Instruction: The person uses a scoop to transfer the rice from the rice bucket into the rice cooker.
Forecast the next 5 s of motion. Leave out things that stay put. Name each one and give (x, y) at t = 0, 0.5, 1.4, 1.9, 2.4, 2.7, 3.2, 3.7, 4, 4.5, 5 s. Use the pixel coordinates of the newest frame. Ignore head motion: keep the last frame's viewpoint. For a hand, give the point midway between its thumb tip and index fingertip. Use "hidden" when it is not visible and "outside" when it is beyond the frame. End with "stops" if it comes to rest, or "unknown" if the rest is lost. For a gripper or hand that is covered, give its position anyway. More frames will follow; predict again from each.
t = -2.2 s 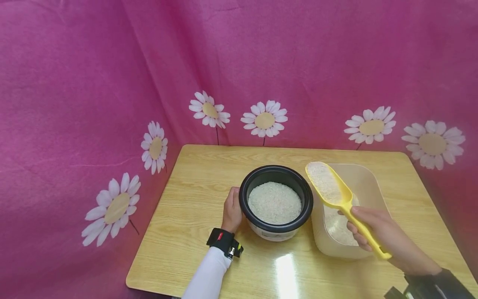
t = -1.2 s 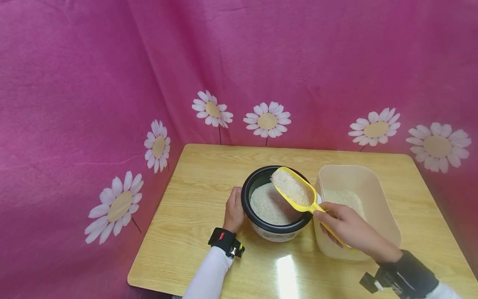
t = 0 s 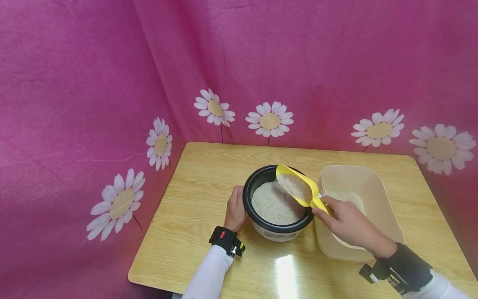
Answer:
yellow plastic scoop: (308, 194) (309, 190) (306, 187) (319, 180) (344, 182) (360, 185) (370, 198) (368, 209) (368, 216) (363, 222) (358, 235)
right hand: (314, 209) (316, 206) (317, 201) (327, 197) (353, 196) (370, 201) (382, 212) (385, 222) (381, 226) (375, 228) (370, 236)

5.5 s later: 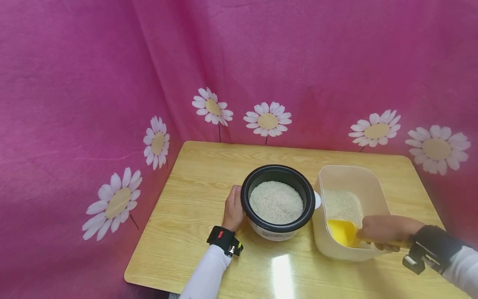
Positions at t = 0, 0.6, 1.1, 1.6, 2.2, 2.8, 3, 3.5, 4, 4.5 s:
yellow plastic scoop: (350, 235) (349, 230) (343, 222) (342, 217) (341, 215) (340, 212) (342, 212) (342, 212) (342, 210) (344, 207)
right hand: (361, 237) (353, 231) (346, 225) (341, 222) (340, 220) (341, 220) (342, 222) (342, 225) (345, 223) (344, 222)

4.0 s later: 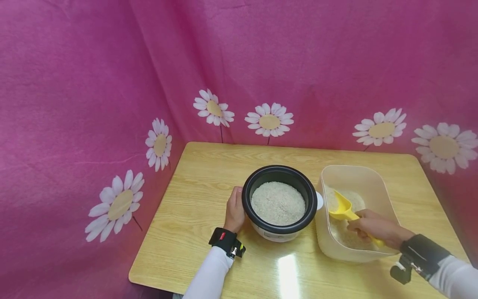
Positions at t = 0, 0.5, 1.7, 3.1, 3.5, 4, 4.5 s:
yellow plastic scoop: (346, 211) (348, 208) (350, 204) (361, 204) (361, 202) (344, 201) (330, 201)
right hand: (348, 225) (347, 223) (353, 213) (363, 216) (364, 213) (351, 215) (339, 216)

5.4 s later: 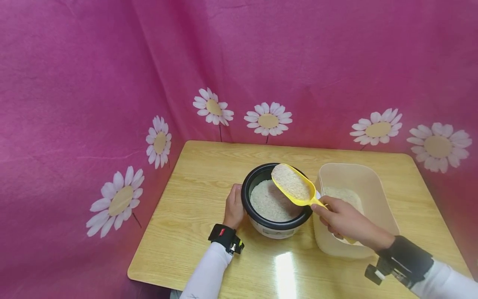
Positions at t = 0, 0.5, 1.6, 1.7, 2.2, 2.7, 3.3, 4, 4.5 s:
yellow plastic scoop: (305, 195) (300, 196) (296, 195) (296, 195) (297, 191) (296, 190) (304, 186) (347, 179) (360, 190)
right hand: (313, 209) (307, 207) (307, 208) (306, 208) (309, 207) (309, 203) (318, 202) (355, 194) (369, 207)

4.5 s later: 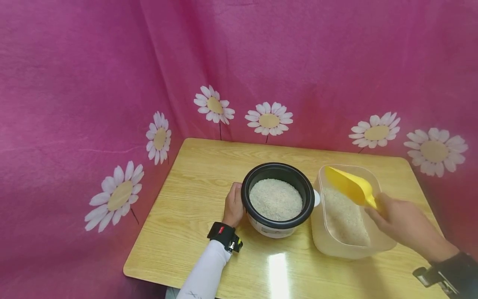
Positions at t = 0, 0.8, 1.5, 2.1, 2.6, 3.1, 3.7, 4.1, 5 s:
yellow plastic scoop: (359, 191) (350, 202) (349, 197) (350, 194) (352, 197) (353, 208) (354, 221) (351, 230) (350, 233)
right hand: (368, 209) (358, 214) (360, 209) (362, 205) (364, 207) (365, 214) (364, 222) (361, 228) (362, 237)

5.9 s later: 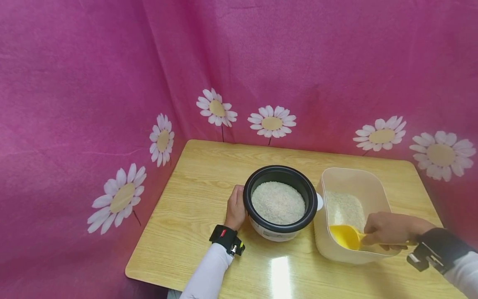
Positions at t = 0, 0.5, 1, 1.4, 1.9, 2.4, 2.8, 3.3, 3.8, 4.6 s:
yellow plastic scoop: (354, 238) (356, 239) (358, 240) (362, 239) (369, 237) (375, 236) (378, 230) (384, 224) (384, 214) (355, 196)
right hand: (364, 242) (370, 242) (372, 241) (379, 242) (388, 240) (390, 244) (392, 241) (393, 236) (392, 229) (367, 214)

